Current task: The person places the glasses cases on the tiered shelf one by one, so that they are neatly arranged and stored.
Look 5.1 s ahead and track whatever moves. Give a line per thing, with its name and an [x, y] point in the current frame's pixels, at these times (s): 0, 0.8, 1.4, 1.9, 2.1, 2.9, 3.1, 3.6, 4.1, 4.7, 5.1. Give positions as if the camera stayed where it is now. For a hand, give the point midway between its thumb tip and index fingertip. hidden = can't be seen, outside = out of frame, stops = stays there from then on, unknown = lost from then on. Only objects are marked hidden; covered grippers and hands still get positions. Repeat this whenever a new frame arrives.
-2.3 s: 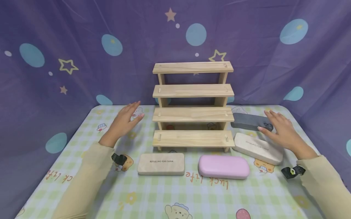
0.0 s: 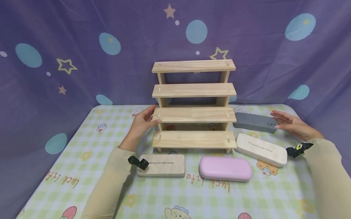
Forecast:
gray glasses case: [255, 122] [255, 122] [257, 123] [262, 121] [264, 118] [273, 100] [275, 95] [262, 84] [241, 75] [225, 58] [210, 54]
right hand: [269, 119] [263, 123] [263, 124] [270, 122] [272, 119] [281, 101] [282, 97] [271, 86] [251, 74] [234, 58] [220, 53]

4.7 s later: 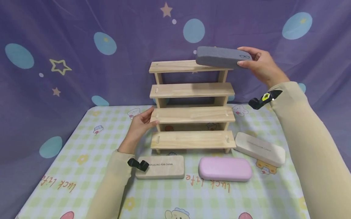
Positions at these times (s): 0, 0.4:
gray glasses case: [224, 58] [208, 53]
right hand: [232, 57] [218, 52]

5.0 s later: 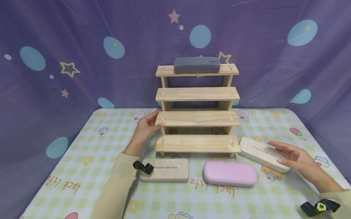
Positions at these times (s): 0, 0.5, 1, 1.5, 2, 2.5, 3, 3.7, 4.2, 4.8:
white glasses case: [265, 155] [265, 155] [265, 154] [266, 154] [265, 154] [265, 153] [268, 150] [277, 138] [269, 129] [243, 113]
right hand: [270, 151] [270, 150] [267, 152] [268, 154] [268, 155] [268, 154] [272, 149] [281, 138] [274, 128] [248, 113]

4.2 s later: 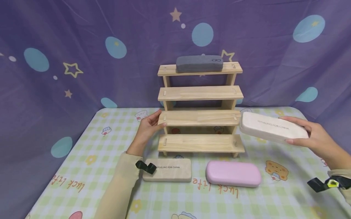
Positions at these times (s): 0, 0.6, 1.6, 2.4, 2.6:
white glasses case: [274, 128] [247, 112] [215, 96] [202, 90] [202, 88]
right hand: [279, 128] [251, 112] [218, 93] [206, 87] [206, 85]

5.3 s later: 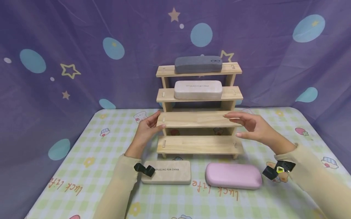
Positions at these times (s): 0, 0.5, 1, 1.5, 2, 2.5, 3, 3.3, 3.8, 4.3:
pink glasses case: [233, 176] [233, 176] [233, 176] [234, 176] [233, 175] [234, 174] [232, 172] [228, 160] [220, 136] [208, 122]
right hand: [228, 125] [237, 149] [241, 164] [238, 171] [237, 174] [236, 174] [234, 170] [231, 160] [223, 135] [211, 120]

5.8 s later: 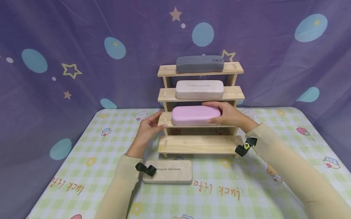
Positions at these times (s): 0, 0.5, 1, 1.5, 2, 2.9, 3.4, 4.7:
beige glasses case: [168, 172] [168, 172] [168, 172] [168, 172] [168, 172] [168, 172] [168, 172] [206, 156]
right hand: [201, 113] [218, 116] [213, 145] [195, 167] [185, 169] [173, 170] [173, 171] [213, 154]

